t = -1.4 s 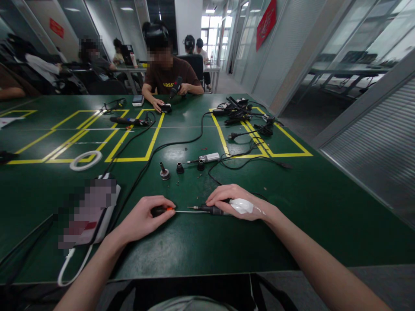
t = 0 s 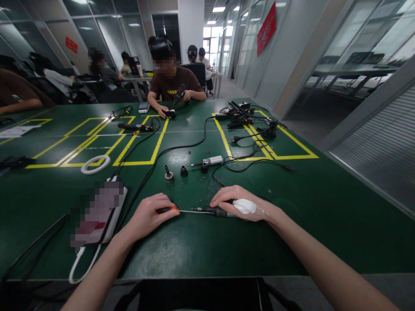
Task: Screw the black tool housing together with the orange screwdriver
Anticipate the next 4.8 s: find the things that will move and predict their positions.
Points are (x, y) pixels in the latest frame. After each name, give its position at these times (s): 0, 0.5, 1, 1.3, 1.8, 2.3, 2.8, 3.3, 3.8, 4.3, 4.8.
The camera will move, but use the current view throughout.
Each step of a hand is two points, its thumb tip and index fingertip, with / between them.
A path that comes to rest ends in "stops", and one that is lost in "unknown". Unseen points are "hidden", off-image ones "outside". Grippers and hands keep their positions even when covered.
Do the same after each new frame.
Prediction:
left hand: (179, 211)/(175, 215) (178, 213)/(165, 216) (180, 213)/(175, 215) (176, 214)/(166, 216) (179, 213)/(174, 218) (179, 216)/(170, 218) (179, 216)/(175, 216) (180, 214)/(172, 219) (178, 217)/(169, 219) (179, 212)/(175, 218) (180, 216)/(172, 218)

